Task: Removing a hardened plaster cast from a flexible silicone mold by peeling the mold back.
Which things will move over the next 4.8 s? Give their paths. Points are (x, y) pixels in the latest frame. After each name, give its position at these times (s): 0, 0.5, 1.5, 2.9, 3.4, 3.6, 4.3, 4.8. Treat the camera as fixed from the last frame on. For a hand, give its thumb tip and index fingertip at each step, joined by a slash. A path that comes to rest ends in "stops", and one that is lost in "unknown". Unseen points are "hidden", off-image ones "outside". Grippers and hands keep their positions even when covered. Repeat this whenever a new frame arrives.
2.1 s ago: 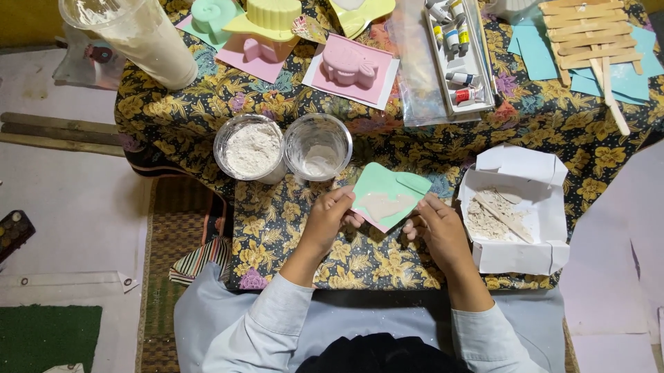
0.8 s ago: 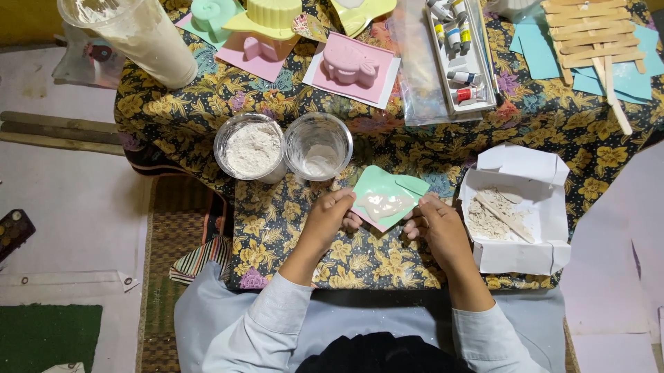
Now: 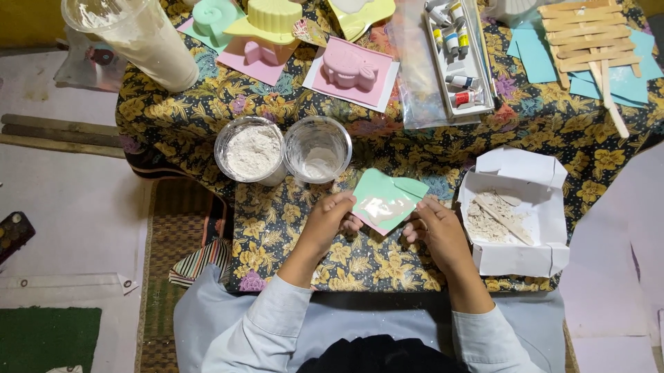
green silicone mold filled with plaster: (387, 201) (389, 198) (386, 205) (389, 218) (385, 214) stops
left hand: (353, 200)/(356, 193) (349, 196)/(358, 190) (350, 191)/(353, 177) (356, 219)/(362, 204) (349, 212)/(357, 202) (353, 213)/(358, 201) stops
right hand: (422, 206)/(412, 199) (426, 202)/(416, 196) (418, 218)/(411, 227) (408, 217)/(412, 200) (407, 213)/(408, 196) stops

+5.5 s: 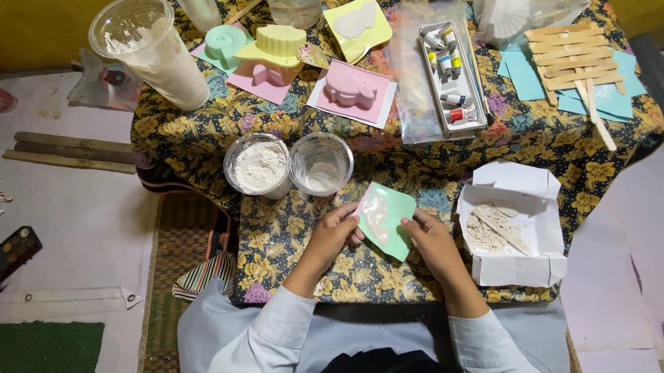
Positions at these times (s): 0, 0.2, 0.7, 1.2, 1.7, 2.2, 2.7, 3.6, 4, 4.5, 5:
right hand: (405, 222)/(403, 208) (408, 223)/(407, 208) (404, 225)/(404, 211) (405, 219)/(405, 206) (409, 218)/(408, 208) (410, 212)/(408, 203) (409, 215)/(407, 204) (410, 213)/(411, 201) (417, 215)/(413, 200) (410, 224)/(411, 211) (408, 227)/(409, 210)

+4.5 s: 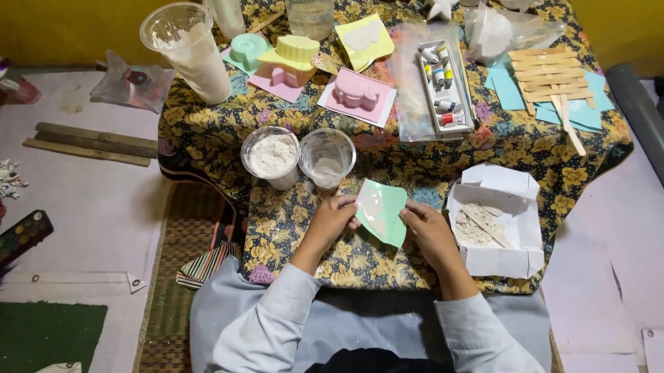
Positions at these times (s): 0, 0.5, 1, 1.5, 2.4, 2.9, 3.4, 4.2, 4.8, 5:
right hand: (402, 211)/(404, 202) (400, 214)/(402, 202) (397, 217)/(399, 207) (395, 215)/(395, 206) (399, 215)/(396, 205) (404, 215)/(403, 202) (407, 213)/(406, 204) (399, 219)/(396, 224) (402, 222)/(399, 224) (397, 222)/(394, 225)

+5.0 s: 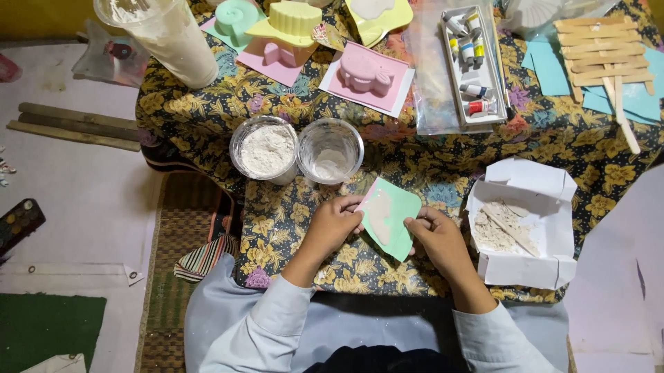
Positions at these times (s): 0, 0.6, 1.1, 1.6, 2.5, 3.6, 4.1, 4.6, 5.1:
green silicone mold filled with plaster: (389, 217) (391, 217) (401, 230) (394, 232) (399, 239) (397, 239) (406, 241) (363, 129) (300, 66)
stacked yellow and pink silicone molds: (283, 42) (283, 42) (283, 42) (283, 42) (272, 26) (231, 7) stops
left hand: (360, 216)/(365, 199) (361, 217)/(365, 200) (367, 224)/(374, 214) (363, 221)/(366, 212) (360, 222)/(374, 219) (362, 231)/(374, 221) (365, 238)/(379, 220) (313, 119)/(328, 103) (267, 47)/(288, 53)
right hand: (409, 220)/(405, 222) (410, 221)/(406, 213) (421, 233)/(416, 216) (416, 204)/(423, 175) (284, 30)/(267, 23) (433, 220)/(424, 203) (433, 222)/(427, 212) (399, 103)/(393, 89) (328, 51)/(327, 48)

